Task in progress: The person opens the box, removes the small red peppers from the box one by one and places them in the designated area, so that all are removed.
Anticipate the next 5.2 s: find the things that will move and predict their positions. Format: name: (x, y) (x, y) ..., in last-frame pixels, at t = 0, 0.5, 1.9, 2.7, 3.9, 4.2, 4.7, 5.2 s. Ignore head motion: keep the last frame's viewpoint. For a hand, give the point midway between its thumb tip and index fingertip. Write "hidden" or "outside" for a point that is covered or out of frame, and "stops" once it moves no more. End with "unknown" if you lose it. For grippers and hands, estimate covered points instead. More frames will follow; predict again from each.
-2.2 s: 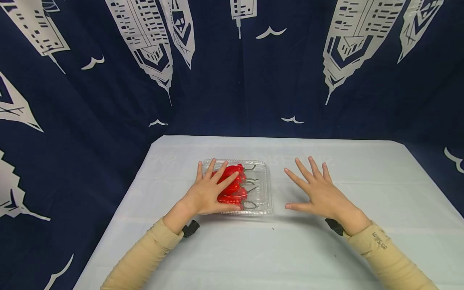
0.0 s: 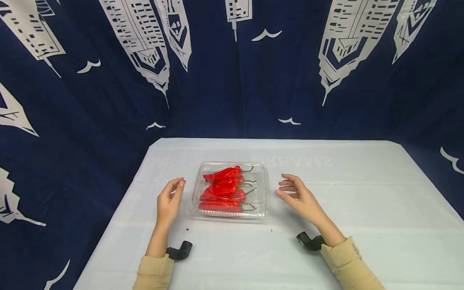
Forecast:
left hand: (189, 181) (192, 188) (198, 194) stops
right hand: (284, 183) (278, 192) (272, 205) (272, 207) (268, 209) stops

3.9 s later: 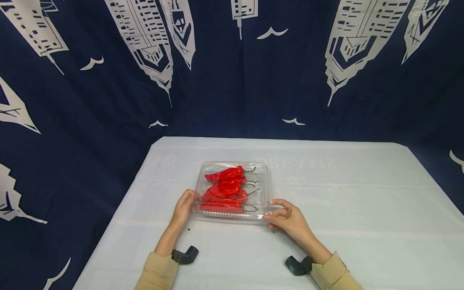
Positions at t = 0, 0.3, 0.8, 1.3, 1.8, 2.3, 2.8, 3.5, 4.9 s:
clear plastic clamshell box lid: (233, 188) (234, 188) (234, 187) (234, 187) (234, 185) (234, 182) (233, 176) (233, 163) (234, 143)
right hand: (271, 211) (272, 211) (272, 213) (272, 214) (272, 214) (275, 208) (275, 204) (282, 172) (278, 145)

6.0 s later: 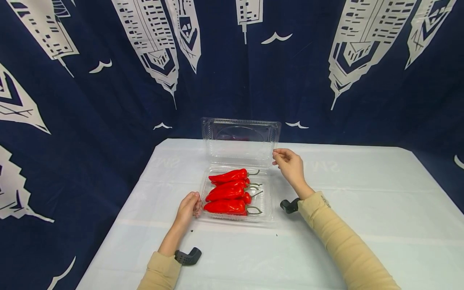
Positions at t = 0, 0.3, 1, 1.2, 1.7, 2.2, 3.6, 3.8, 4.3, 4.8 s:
clear plastic clamshell box lid: (241, 140) (241, 139) (242, 139) (242, 139) (241, 143) (240, 150) stops
right hand: (279, 152) (278, 153) (278, 156) (277, 156) (276, 158) (276, 161) (278, 166) (274, 172) (264, 181) (255, 191)

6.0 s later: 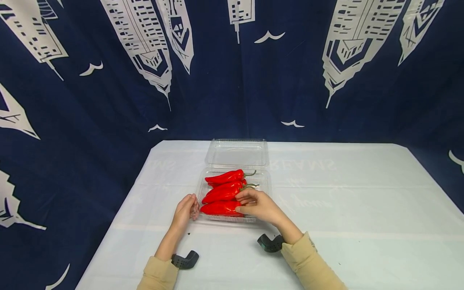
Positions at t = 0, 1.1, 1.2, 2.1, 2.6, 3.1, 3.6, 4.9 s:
small red pepper: (223, 209) (224, 205) (225, 203) (240, 196) (255, 192) (266, 190) (278, 188) (283, 193)
right hand: (241, 204) (241, 201) (242, 199) (256, 183) (268, 175) (278, 171) (286, 167) (290, 175)

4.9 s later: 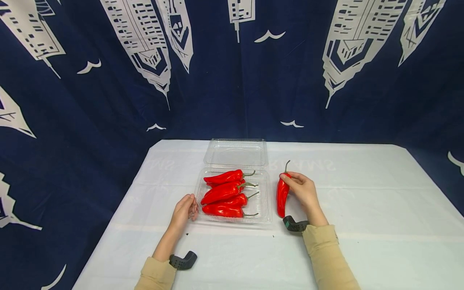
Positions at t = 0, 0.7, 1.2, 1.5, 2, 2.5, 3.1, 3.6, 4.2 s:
right hand: (290, 175) (287, 175) (286, 175) (286, 175) (286, 176) (286, 175) (289, 174) (292, 167) (277, 166)

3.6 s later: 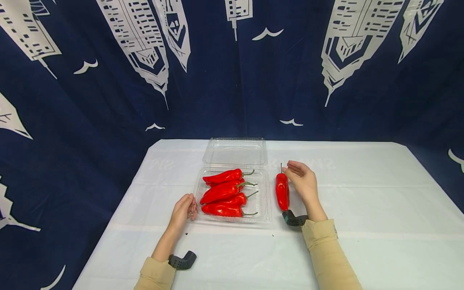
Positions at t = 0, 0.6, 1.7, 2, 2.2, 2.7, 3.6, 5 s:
small red pepper: (220, 192) (220, 192) (220, 192) (220, 192) (220, 192) (221, 195) (225, 188) (258, 171)
right hand: (291, 165) (276, 165) (247, 182) (242, 187) (240, 190) (238, 194) (243, 184) (275, 166)

